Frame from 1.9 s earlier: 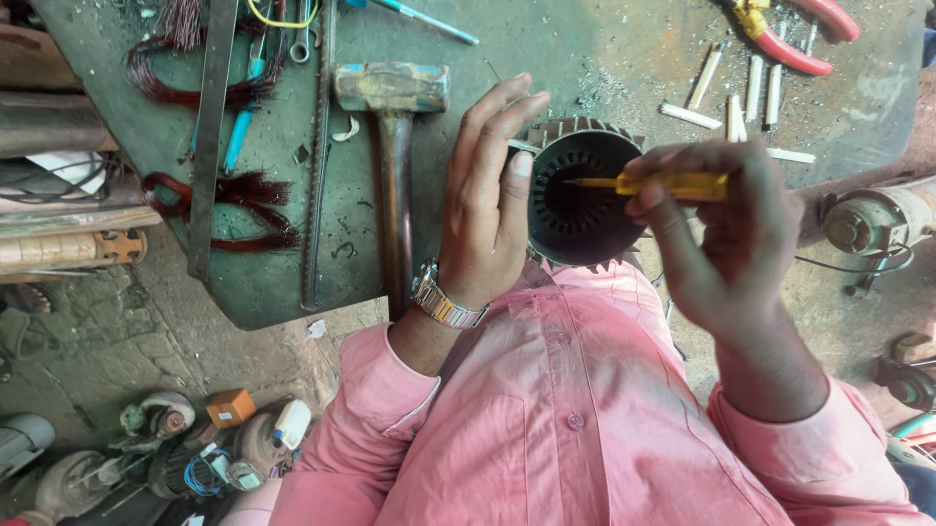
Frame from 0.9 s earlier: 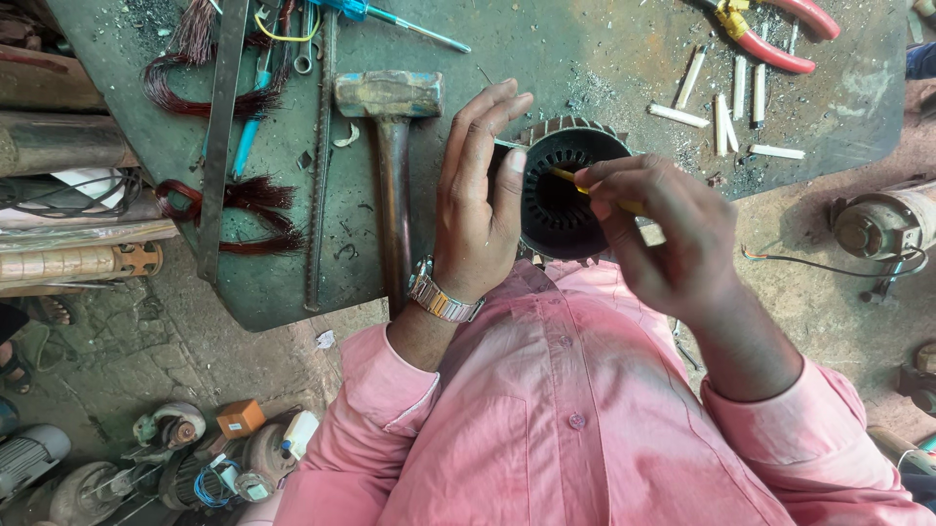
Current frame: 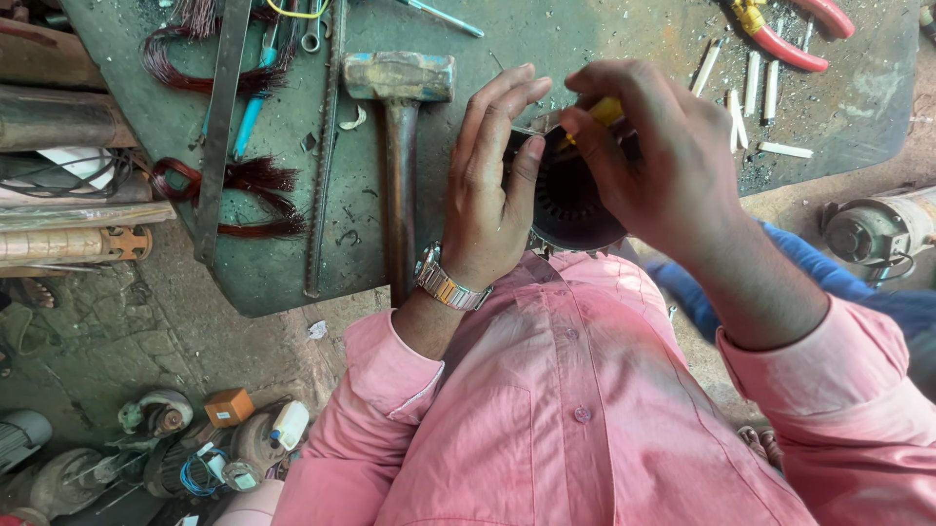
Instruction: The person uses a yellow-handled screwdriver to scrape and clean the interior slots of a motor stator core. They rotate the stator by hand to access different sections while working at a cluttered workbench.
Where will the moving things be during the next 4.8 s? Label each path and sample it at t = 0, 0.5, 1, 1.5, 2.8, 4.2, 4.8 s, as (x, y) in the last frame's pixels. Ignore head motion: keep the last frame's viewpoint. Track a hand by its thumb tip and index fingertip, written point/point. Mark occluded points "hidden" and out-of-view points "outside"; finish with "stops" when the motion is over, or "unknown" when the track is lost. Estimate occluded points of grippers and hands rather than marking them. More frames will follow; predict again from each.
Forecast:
yellow-handled screwdriver: (588, 126) (588, 104) (596, 133) (560, 145) hidden (703, 221) (685, 188)
finned motor stator: (576, 187) (587, 183) (583, 184) (573, 188) (580, 189) (597, 182) (596, 183)
left hand: (537, 134)/(539, 87) (525, 130)/(530, 81) (530, 127)/(540, 82) (528, 129)/(534, 81) (531, 129)/(535, 82) (559, 140)/(565, 103) (555, 139)/(561, 107)
right hand: (570, 113)/(592, 87) (577, 75)/(593, 67) (594, 114)/(612, 101) (558, 135)/(572, 119) (544, 123)/(559, 100) (710, 221)/(748, 216) (673, 168)/(709, 167)

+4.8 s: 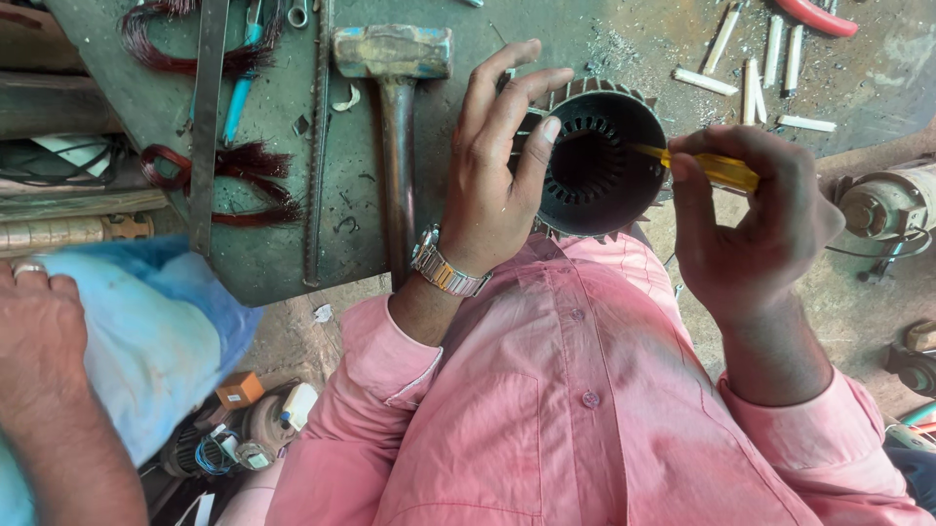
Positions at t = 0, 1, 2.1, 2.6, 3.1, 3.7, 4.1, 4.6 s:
yellow-handled screwdriver: (690, 164) (687, 147) (738, 104) (724, 129) (645, 110) (623, 94) (639, 99) (637, 99)
finned motor stator: (597, 162) (596, 166) (618, 162) (613, 165) (585, 155) (587, 161) (595, 164) (595, 162)
left hand: (553, 117)/(559, 82) (555, 123)/(561, 86) (598, 188)/(634, 151) (589, 163)/(597, 80) (495, 132)/(397, 67) (537, 130)/(469, 60) (541, 132)/(529, 53) (538, 128)/(525, 53)
right hand: (678, 142)/(715, 140) (686, 131)/(720, 123) (760, 79)/(790, 65) (720, 121)/(749, 112) (640, 97)/(671, 78) outside (643, 29)/(641, 32) (629, 45)/(629, 47)

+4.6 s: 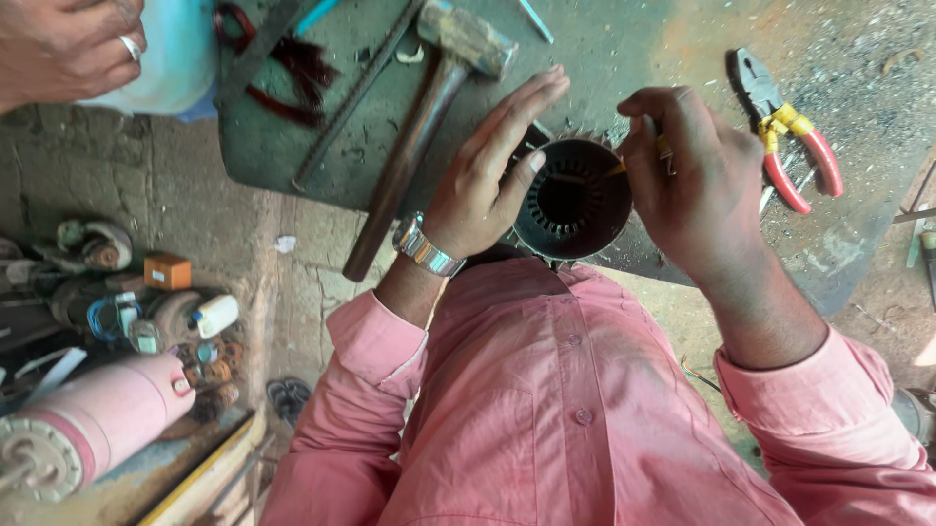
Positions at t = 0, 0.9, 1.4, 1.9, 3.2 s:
yellow-handled screwdriver: (626, 164) (689, 173) (665, 160) (662, 162) (671, 163)
finned motor stator: (572, 199) (596, 176) (592, 178) (596, 182) (597, 195)
left hand: (541, 151)/(559, 82) (521, 208)/(517, 178) (518, 209)/(515, 184) (517, 205)/(517, 178) (506, 205)/(509, 176)
right hand: (639, 118)/(638, 119) (708, 157)/(739, 144) (679, 148)/(690, 130) (665, 156)/(685, 132) (691, 146)/(704, 143)

